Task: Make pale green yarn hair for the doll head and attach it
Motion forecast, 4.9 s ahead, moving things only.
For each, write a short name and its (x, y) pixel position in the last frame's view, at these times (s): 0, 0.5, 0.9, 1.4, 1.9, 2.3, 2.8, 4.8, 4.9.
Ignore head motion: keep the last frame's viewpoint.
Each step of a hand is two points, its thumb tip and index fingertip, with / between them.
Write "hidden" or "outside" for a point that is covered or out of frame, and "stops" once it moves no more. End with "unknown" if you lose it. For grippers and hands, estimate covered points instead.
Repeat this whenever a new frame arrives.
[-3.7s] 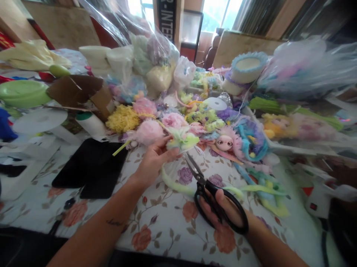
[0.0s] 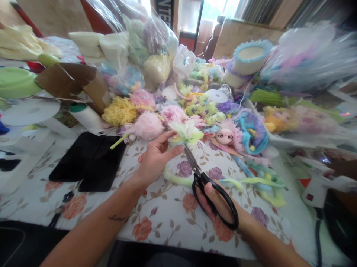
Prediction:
doll head with pale green yarn hair: (186, 134) (187, 135) (187, 135) (186, 135) (172, 130) (181, 134) (182, 135) stops
black-handled scissors: hidden (203, 182) (203, 182) (203, 182) (243, 163) (213, 157) (208, 148) stops
white hot glue gun: (320, 182) (320, 182) (320, 182) (320, 182) (320, 182) (320, 182) (320, 182) (333, 179) (356, 182)
long green and blue yarn strand: (186, 182) (186, 182) (186, 182) (185, 183) (194, 186) (196, 189) (234, 187) (260, 184) (260, 184)
left hand: (183, 147)/(178, 132) (183, 148)/(178, 132) (183, 147)/(178, 132) (182, 148)/(177, 132) (170, 134)/(167, 130) (174, 138)/(174, 131) (183, 146)/(179, 131) (182, 144)/(177, 135) (181, 144)/(176, 135)

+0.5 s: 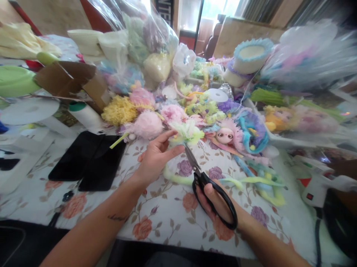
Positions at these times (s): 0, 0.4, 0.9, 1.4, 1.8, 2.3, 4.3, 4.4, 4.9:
doll head with pale green yarn hair: (187, 134) (187, 134) (186, 135) (172, 129) (181, 133) (182, 135) (183, 136) (182, 136) (179, 133)
black-handled scissors: (204, 182) (204, 182) (203, 182) (244, 162) (213, 157) (208, 148) stops
white hot glue gun: (320, 182) (320, 182) (320, 182) (320, 182) (320, 182) (320, 182) (334, 178) outside (224, 169)
long green and blue yarn strand: (186, 181) (186, 181) (186, 182) (194, 185) (196, 188) (234, 186) (260, 183) stops
left hand: (183, 147)/(178, 131) (183, 147)/(178, 131) (182, 147)/(177, 131) (170, 133)/(167, 129) (174, 137)/(174, 130) (183, 146)/(179, 130) (182, 144)/(177, 134) (181, 143)/(176, 134) (176, 141)/(172, 131)
right hand: (201, 185)/(208, 211) (202, 184)/(207, 210) (204, 184)/(208, 212) (234, 168)/(245, 188) (215, 161)/(218, 163) (175, 173)/(179, 165) (313, 181)/(313, 191) (318, 182)/(310, 185) (207, 182)/(202, 180)

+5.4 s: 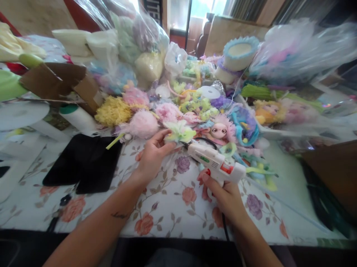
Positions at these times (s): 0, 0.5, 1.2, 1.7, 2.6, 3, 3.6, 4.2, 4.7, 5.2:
white hot glue gun: (216, 162) (215, 162) (215, 162) (215, 163) (216, 163) (215, 163) (218, 164) (273, 161) (307, 160) (307, 165)

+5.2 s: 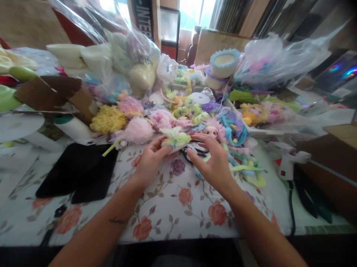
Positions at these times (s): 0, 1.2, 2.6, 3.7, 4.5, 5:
doll head with pale green yarn hair: (176, 139) (178, 145) (179, 145) (177, 145) (183, 148) (184, 150)
left hand: (173, 145)/(170, 136) (178, 152)/(174, 142) (175, 153)/(175, 141) (176, 152)/(174, 143) (175, 154)/(178, 144) (173, 151)/(176, 146)
right hand: (190, 150)/(192, 137) (186, 151)/(187, 144) (186, 151)/(187, 144) (185, 152)/(187, 145) (190, 154)/(191, 146) (191, 156)/(192, 147)

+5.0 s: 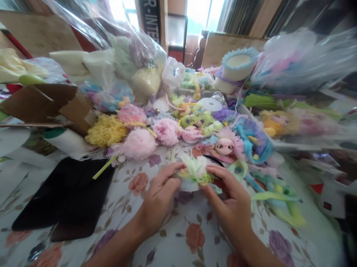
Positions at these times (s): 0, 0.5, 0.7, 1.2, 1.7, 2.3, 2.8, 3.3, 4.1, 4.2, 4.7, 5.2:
left hand: (180, 174)/(184, 166) (195, 187)/(185, 164) (188, 174)/(186, 165) (195, 183)/(188, 166) (183, 166)/(186, 160) (189, 177)/(189, 163) (189, 180)/(185, 165) (190, 176)/(191, 163) (194, 192)/(193, 168) (195, 190)/(193, 168) (187, 173)/(192, 165) (193, 182)/(194, 166)
right hand: (204, 182)/(206, 171) (204, 182)/(205, 171) (204, 181)/(205, 171) (204, 182)/(204, 171) (198, 185)/(215, 155) (195, 188)/(206, 160) (194, 189)/(205, 161) (194, 187)/(205, 160) (193, 188)/(203, 161) (192, 189)/(201, 162) (191, 187)/(202, 162) (192, 190)/(206, 164)

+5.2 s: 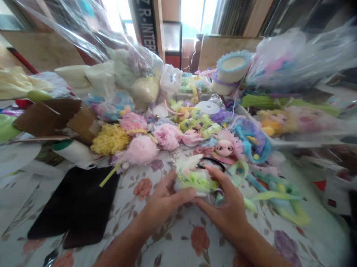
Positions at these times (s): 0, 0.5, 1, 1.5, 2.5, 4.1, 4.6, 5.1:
doll head with pale green yarn hair: (195, 178) (194, 177) (197, 177) (198, 172) (195, 175) (158, 156) (203, 187) (189, 202)
left hand: (194, 185)/(195, 169) (186, 178)/(192, 167) (188, 180)/(195, 169) (189, 191)/(191, 168) (191, 183)/(192, 174) (179, 182)/(169, 180) (194, 203)/(201, 197) (187, 230)/(195, 207)
right hand: (194, 193)/(206, 167) (194, 193)/(206, 162) (197, 192)/(211, 160) (203, 183)/(209, 160) (196, 187)/(207, 163) (223, 227)/(204, 209) (223, 171)/(218, 176) (224, 170)/(220, 176)

